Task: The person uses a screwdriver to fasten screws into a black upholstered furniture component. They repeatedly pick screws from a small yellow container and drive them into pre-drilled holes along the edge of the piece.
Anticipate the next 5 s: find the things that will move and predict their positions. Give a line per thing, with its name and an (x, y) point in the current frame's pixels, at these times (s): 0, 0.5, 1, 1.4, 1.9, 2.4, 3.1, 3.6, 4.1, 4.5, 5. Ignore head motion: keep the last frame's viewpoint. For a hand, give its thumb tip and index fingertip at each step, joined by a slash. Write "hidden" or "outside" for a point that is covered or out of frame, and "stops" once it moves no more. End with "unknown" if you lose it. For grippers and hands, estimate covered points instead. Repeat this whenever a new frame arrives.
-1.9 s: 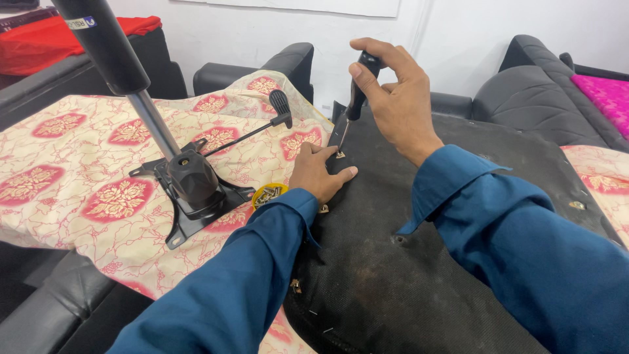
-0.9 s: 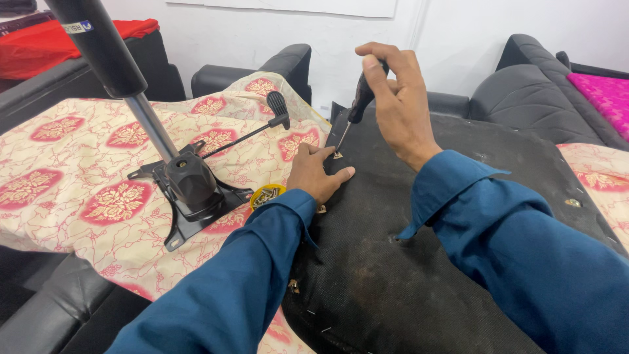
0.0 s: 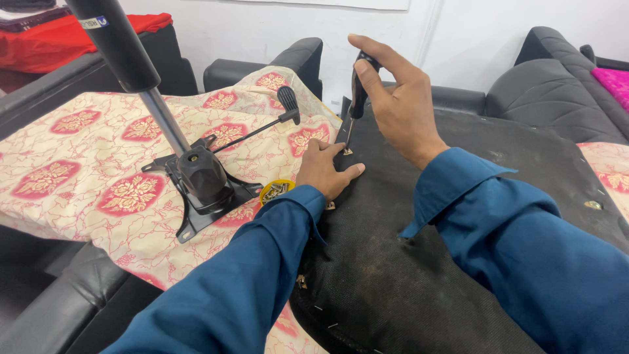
black-handled screwdriver: (359, 94) (359, 98) (364, 99) (360, 100) (362, 100) (360, 100) (361, 104) (360, 105) (357, 102) (353, 107) (377, 140)
small metal screw: (347, 148) (344, 150) (344, 152) (343, 151) (342, 151) (342, 153) (343, 153) (342, 154) (341, 153) (339, 155) (345, 162)
left hand: (363, 169)/(341, 144) (361, 169)/(340, 145) (360, 170)/(340, 146) (359, 169)/(339, 146) (358, 170)/(339, 147) (359, 170)/(339, 147) (359, 170)/(339, 147) (358, 170)/(339, 147) (358, 170)/(338, 147) (356, 171)/(339, 148) (355, 184)/(338, 158)
right hand: (360, 66)/(353, 39) (371, 75)/(362, 37) (380, 69)/(369, 39) (356, 75)/(356, 54) (363, 73)/(362, 49) (365, 75)/(360, 47) (357, 79)/(357, 60) (356, 76)/(358, 52) (360, 78)/(357, 50) (352, 84)/(352, 60) (361, 140)/(374, 120)

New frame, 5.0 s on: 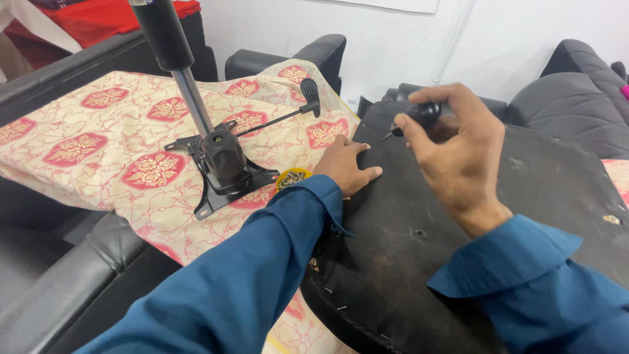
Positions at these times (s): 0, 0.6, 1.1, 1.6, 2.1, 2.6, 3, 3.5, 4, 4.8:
black-handled screwdriver: (413, 120) (434, 199) (452, 206) (449, 210) (448, 206) (447, 209) (460, 204) (496, 200) (462, 170) (428, 138)
small metal screw: hidden hidden hidden hidden hidden hidden (356, 175) (356, 198) (350, 202) (354, 189)
left hand: (380, 171)/(364, 145) (381, 206)/(363, 171) (315, 197)/(313, 180) (303, 189)/(310, 181) (309, 186)/(311, 180) (315, 189)/(313, 183) (354, 186)/(352, 174) (354, 201)/(357, 191) (351, 203)/(350, 193) (350, 199)/(349, 190)
right hand: (397, 119)/(413, 100) (435, 245)/(435, 234) (440, 242)/(445, 235) (435, 245)/(438, 235) (435, 244)/(437, 233) (435, 247)/(439, 232) (477, 223)/(488, 205) (547, 179)/(563, 163) (448, 153)/(511, 123) (420, 121)/(486, 82)

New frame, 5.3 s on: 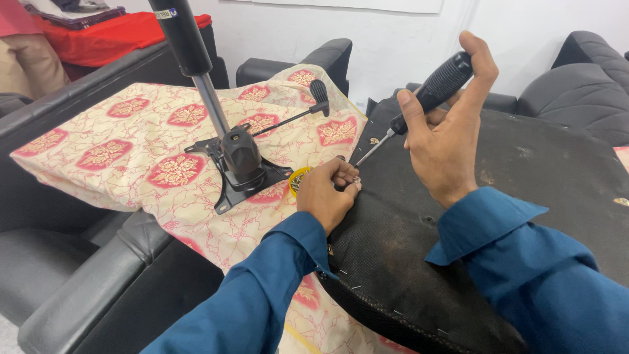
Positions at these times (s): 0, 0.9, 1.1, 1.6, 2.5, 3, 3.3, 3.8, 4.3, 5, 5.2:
black-handled screwdriver: (415, 110) (389, 112) (389, 109) (392, 110) (390, 110) (381, 110) (382, 106) (385, 112) stops
right hand: (406, 95)/(466, 51) (369, 108)/(407, 45) (367, 106)/(402, 46) (374, 103)/(411, 43) (370, 107)/(405, 46) (366, 95)/(390, 39) (384, 81)/(395, 33) (375, 88)/(388, 45) (377, 85)/(390, 58) (386, 78)/(391, 53) (409, 76)/(395, 45)

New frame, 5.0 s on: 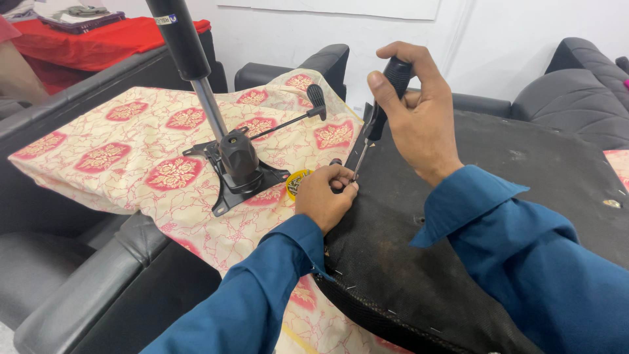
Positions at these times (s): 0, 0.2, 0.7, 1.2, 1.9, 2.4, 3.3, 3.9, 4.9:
black-handled screwdriver: (381, 113) (377, 112) (375, 112) (365, 111) (358, 108) (362, 109) (358, 111) (356, 116) (360, 121)
left hand: (355, 186)/(351, 177) (352, 186)/(349, 176) (352, 188)/(349, 175) (353, 187)/(348, 176) (346, 189)/(345, 172) (344, 189)/(344, 172) (360, 188)/(343, 173) (367, 182)/(345, 176) (369, 186)/(347, 178)
right hand: (376, 79)/(381, 54) (398, 77)/(385, 46) (396, 73)/(385, 43) (350, 80)/(356, 56) (363, 70)/(353, 46) (363, 66)/(355, 49) (372, 69)/(350, 43) (367, 71)/(346, 53) (343, 78)/(348, 65)

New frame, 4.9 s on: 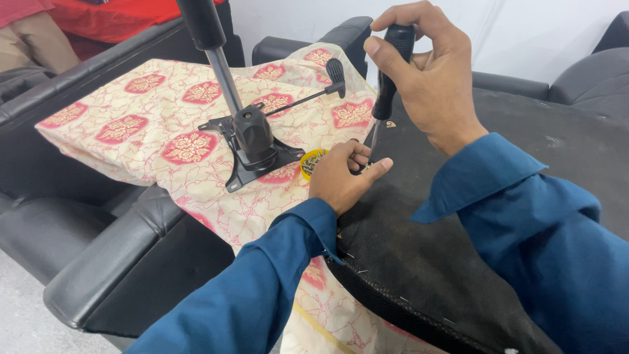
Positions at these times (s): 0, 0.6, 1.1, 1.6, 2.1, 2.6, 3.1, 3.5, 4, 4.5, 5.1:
left hand: (389, 165)/(365, 156) (385, 156)/(365, 158) (384, 154)/(367, 159) (384, 154)/(367, 158) (386, 157)/(366, 158) (385, 159)/(366, 159) (387, 161)/(367, 160) (386, 161)/(372, 165) (382, 152)/(370, 162) (382, 152)/(370, 161) (387, 167)/(371, 162)
right hand: (371, 41)/(376, 26) (377, 47)/(380, 26) (399, 39)/(395, 10) (410, 37)/(400, 10) (422, 39)/(401, 23) (417, 39)/(396, 35) (403, 43)/(396, 31) (406, 43)/(404, 19) (404, 45)/(394, 19) (407, 42)/(396, 11) (409, 48)/(402, 20)

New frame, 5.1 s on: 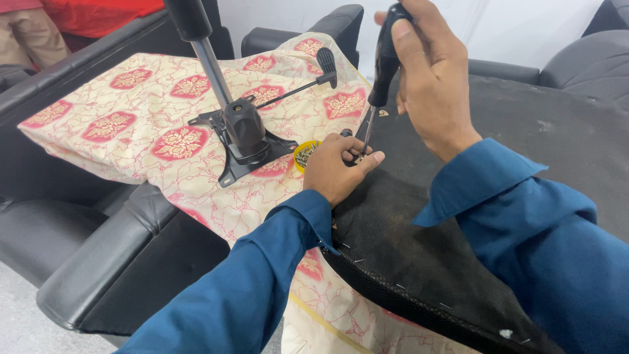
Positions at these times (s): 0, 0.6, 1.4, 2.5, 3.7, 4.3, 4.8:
left hand: (382, 158)/(365, 154) (381, 161)/(366, 156) (381, 162)/(366, 156) (381, 164)/(366, 156) (382, 165)/(362, 154) (381, 170)/(362, 153) (382, 171)/(362, 154)
right hand: (402, 31)/(394, 2) (398, 36)/(390, 2) (388, 38)/(394, 11) (409, 36)/outside (395, 36)/outside (391, 32)/(385, 2) (378, 39)/(389, 16)

